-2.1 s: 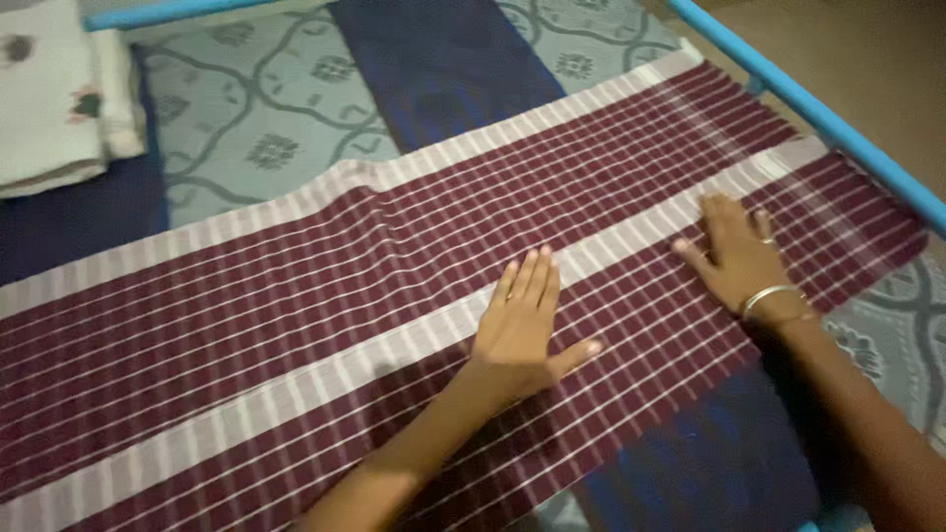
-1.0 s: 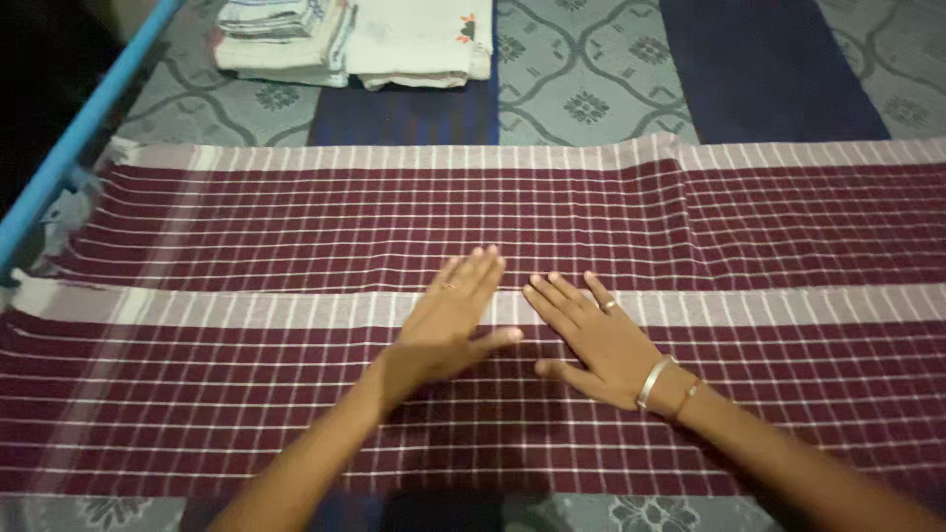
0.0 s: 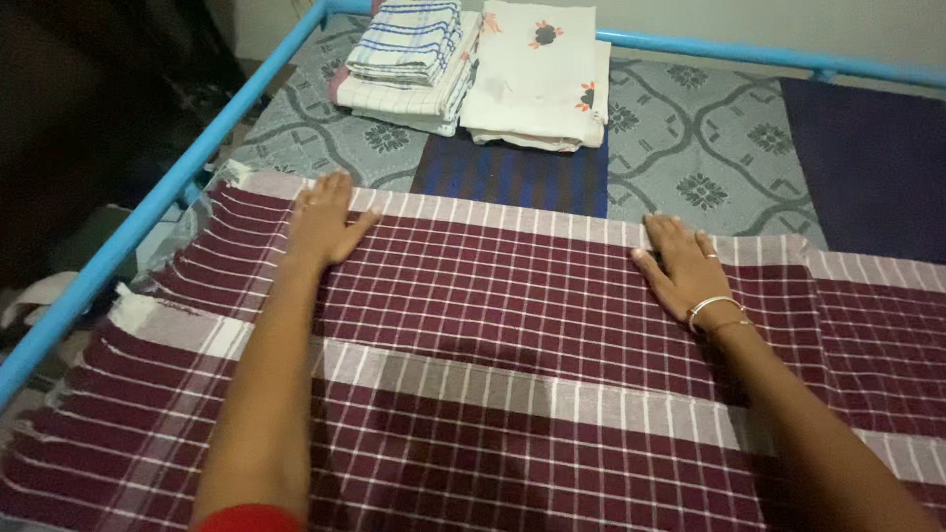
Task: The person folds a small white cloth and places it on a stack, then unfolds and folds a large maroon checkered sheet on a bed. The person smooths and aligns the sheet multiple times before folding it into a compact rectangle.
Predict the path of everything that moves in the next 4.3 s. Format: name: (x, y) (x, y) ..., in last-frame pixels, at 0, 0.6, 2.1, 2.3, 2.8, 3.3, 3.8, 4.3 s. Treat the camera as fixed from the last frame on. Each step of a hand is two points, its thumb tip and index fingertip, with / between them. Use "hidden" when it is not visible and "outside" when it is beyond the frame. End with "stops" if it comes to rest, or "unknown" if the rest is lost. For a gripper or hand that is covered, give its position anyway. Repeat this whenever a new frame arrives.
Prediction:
maroon checkered sheet: (532, 377) (519, 368) (457, 430) (465, 447) (464, 471) (465, 471) (433, 516) (450, 476)
left hand: (376, 211)/(345, 173) (328, 184)/(328, 174) (152, 313)/(148, 306) (101, 372)/(88, 363) (77, 453)/(53, 425) (52, 465)/(22, 433) (127, 315)/(110, 304) (137, 270)/(120, 277)
right hand: (637, 254)/(652, 216) (687, 241)/(685, 229) (581, 442)/(565, 421) outside/(534, 509) outside outside (542, 508)/(534, 456) outside/(510, 464)

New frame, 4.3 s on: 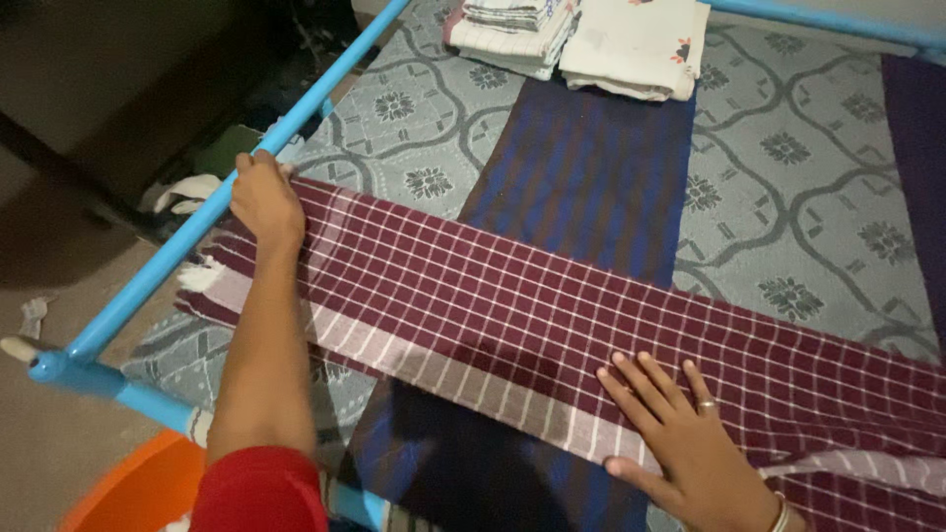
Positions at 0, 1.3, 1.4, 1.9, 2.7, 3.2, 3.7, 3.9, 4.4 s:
maroon checkered sheet: (576, 352) (560, 337) (561, 339) (572, 343) (658, 364) (747, 379) (792, 401) (777, 397) (781, 406)
left hand: (287, 167)/(274, 171) (215, 318)/(226, 289) (214, 317)/(229, 288) (210, 322)/(229, 301) (669, 403)/(680, 329) (816, 461)/(846, 369) (818, 463)/(874, 385) (813, 453)/(895, 401) (843, 448)/(856, 427)
right hand: (604, 460)/(606, 373) (509, 426)/(494, 399) (512, 422)/(494, 393) (525, 424)/(507, 402) (706, 427)/(721, 367) (886, 461)/(919, 421) outside outside outside

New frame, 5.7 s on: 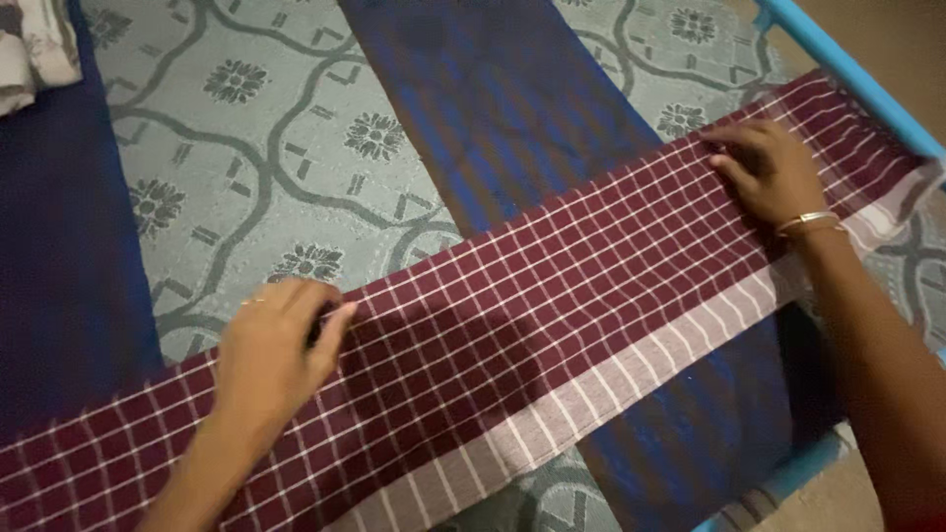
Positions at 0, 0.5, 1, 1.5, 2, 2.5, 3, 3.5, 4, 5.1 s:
maroon checkered sheet: (473, 355) (466, 362) (470, 356) (490, 336) (524, 345) (555, 324) (559, 319) (568, 303) (568, 305) (532, 335)
left hand: (355, 310)/(332, 303) (302, 326)/(297, 312) (311, 288)/(293, 279) (469, 408)/(476, 344) (530, 382)/(504, 283) (528, 360)/(500, 262) (531, 362)/(506, 257) (526, 356)/(501, 255) (527, 351)/(500, 256) (702, 261)/(642, 168)
right hand: (722, 160)/(720, 143) (694, 142)/(694, 131) (696, 120)/(700, 119) (628, 212)/(637, 184) (671, 185)/(701, 128) (799, 95)/(809, 80) (823, 70)/(820, 70) (721, 99)/(772, 74) (760, 78)/(819, 61) (747, 115)/(800, 68)

